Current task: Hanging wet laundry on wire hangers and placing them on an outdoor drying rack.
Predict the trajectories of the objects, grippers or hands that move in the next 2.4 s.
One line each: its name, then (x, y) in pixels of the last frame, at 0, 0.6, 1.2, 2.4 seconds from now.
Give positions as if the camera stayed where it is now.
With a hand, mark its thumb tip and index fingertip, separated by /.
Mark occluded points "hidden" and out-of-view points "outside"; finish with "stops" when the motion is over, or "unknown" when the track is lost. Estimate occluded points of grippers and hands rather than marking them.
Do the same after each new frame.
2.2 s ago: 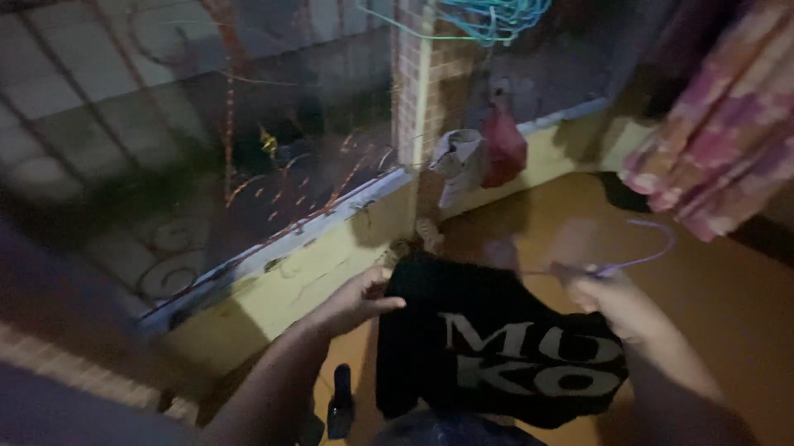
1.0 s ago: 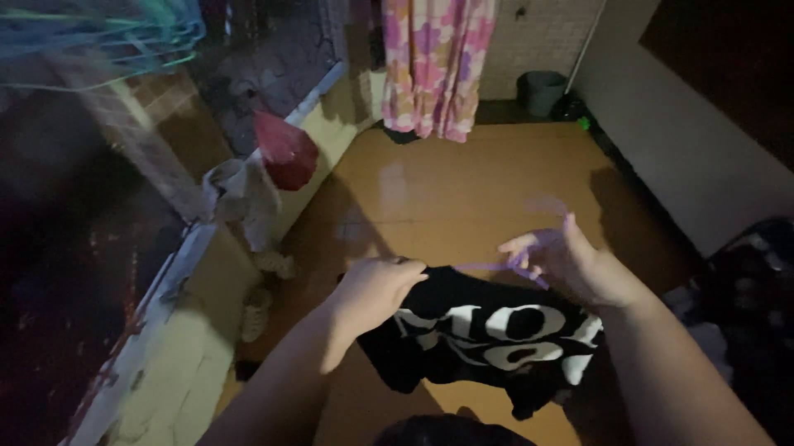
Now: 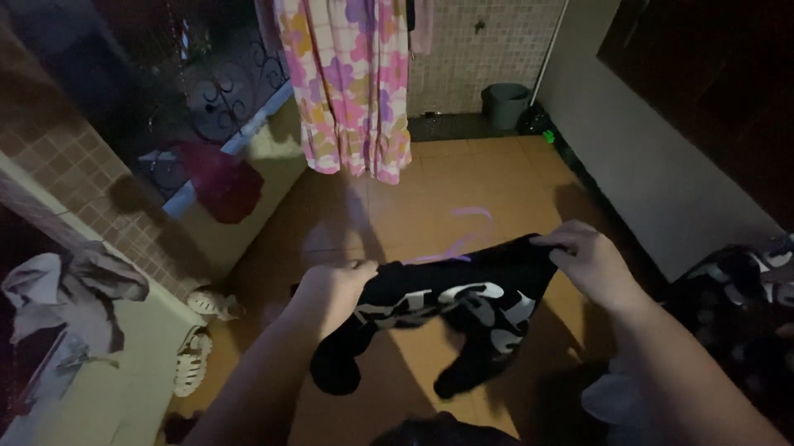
black shirt with white lettering: (440, 304) (444, 282) (462, 300) (461, 280)
purple wire hanger: (449, 254) (452, 211) (465, 198) (489, 169)
left hand: (360, 272)/(363, 283) (379, 246)/(380, 243) (386, 235)/(389, 228) (385, 218)/(373, 208)
right hand: (551, 253)/(534, 240) (556, 244)/(557, 223) (556, 231)/(548, 228) (567, 209)/(564, 199)

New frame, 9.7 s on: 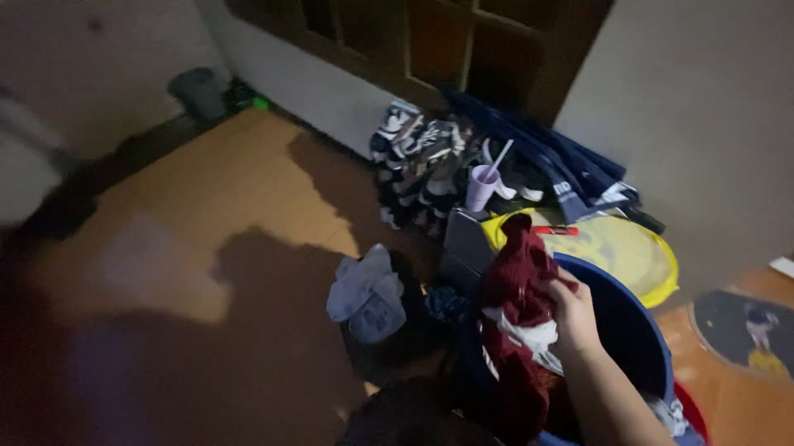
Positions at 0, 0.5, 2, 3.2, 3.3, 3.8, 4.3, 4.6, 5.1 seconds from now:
maroon garment with white trim: (519, 310) (355, 355) outside outside outside outside outside outside outside
right hand: (534, 285)/(529, 274) (363, 313)/(356, 307) outside outside outside outside outside outside outside

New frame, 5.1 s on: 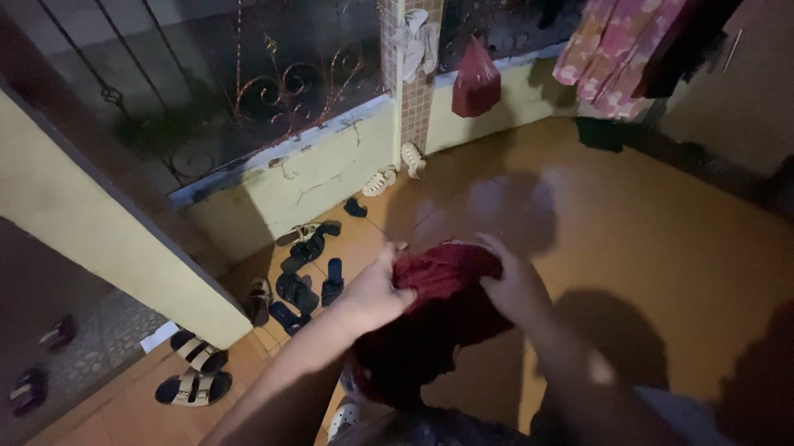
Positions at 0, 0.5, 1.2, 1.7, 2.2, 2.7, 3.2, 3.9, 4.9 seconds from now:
maroon garment with white trim: (428, 310) (377, 316) (243, 390) (170, 439) outside outside outside (358, 381) (466, 323)
left hand: (430, 302)/(414, 270) (379, 290)/(379, 266) (235, 364)/(233, 327) (150, 416)/(147, 383) outside/(90, 406) outside/(155, 412) outside/(231, 415) (362, 376)/(365, 347) (454, 311)/(433, 294)
right hand: (476, 284)/(472, 237) (393, 312)/(405, 261) (280, 358)/(287, 309) (171, 437)/(194, 341) outside/(155, 398) (234, 427)/(237, 378) (281, 425)/(286, 386) (376, 364)/(379, 336) (467, 316)/(483, 260)

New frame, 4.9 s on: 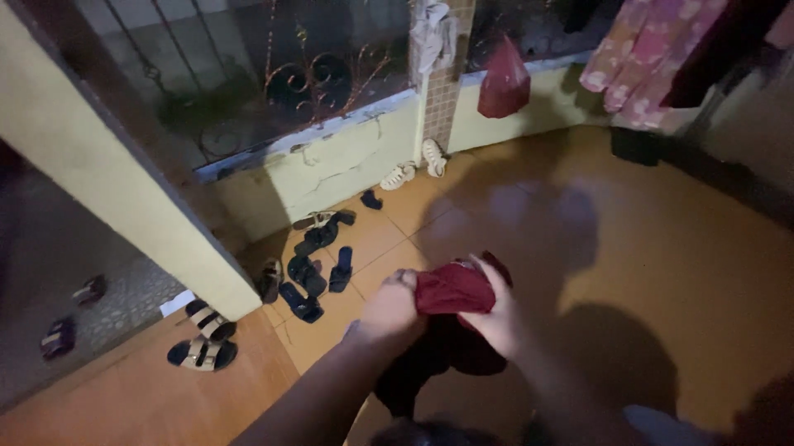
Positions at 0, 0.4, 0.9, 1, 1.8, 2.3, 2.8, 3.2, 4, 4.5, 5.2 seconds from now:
maroon garment with white trim: (447, 316) (453, 327) (431, 320) (427, 320) (388, 325) (372, 327) (338, 343) (310, 350) (196, 372) (150, 396) (232, 335)
left hand: (436, 302)/(419, 284) (463, 327)/(461, 314) (428, 298)/(419, 283) (427, 305)/(423, 282) (394, 307)/(385, 258) (357, 311)/(337, 266) (341, 305)/(341, 293) (276, 327)/(284, 306) (114, 370)/(107, 368) (111, 391)/(120, 335) (195, 375)/(165, 345)
right hand: (447, 308)/(470, 255) (471, 303)/(491, 247) (443, 313)/(463, 260) (455, 308)/(453, 257) (419, 307)/(411, 257) (377, 316)/(376, 266) (356, 303)/(354, 247) (332, 333)/(337, 345) (373, 233)/(365, 238) (207, 374)/(212, 297) (215, 276)/(228, 268)

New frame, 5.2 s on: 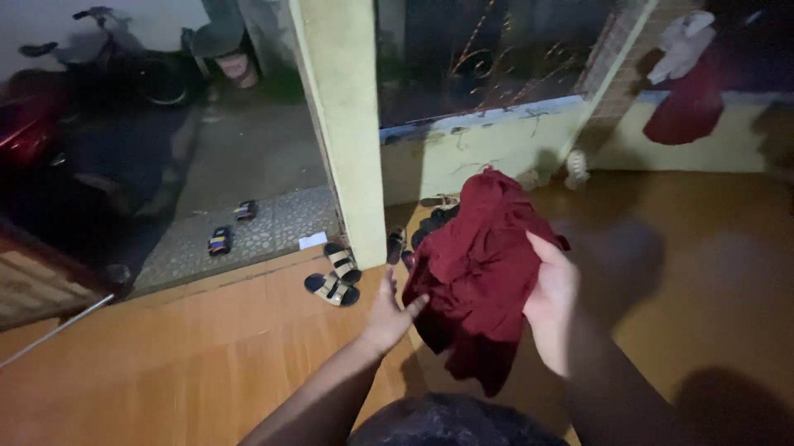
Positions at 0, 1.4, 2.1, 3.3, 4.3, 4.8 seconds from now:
maroon garment with white trim: (484, 273) (586, 296) (583, 300) (429, 310) (435, 321) (509, 314)
left hand: (431, 297)/(395, 266) (607, 257)/(567, 239) (597, 276)/(574, 249) (400, 286)/(387, 273) (424, 308)/(407, 260) (487, 300)/(453, 251)
right hand: (517, 217)/(513, 214) (609, 289)/(612, 247) (586, 299)/(597, 266) (433, 299)/(438, 244) (442, 294)/(457, 277) (501, 297)/(501, 274)

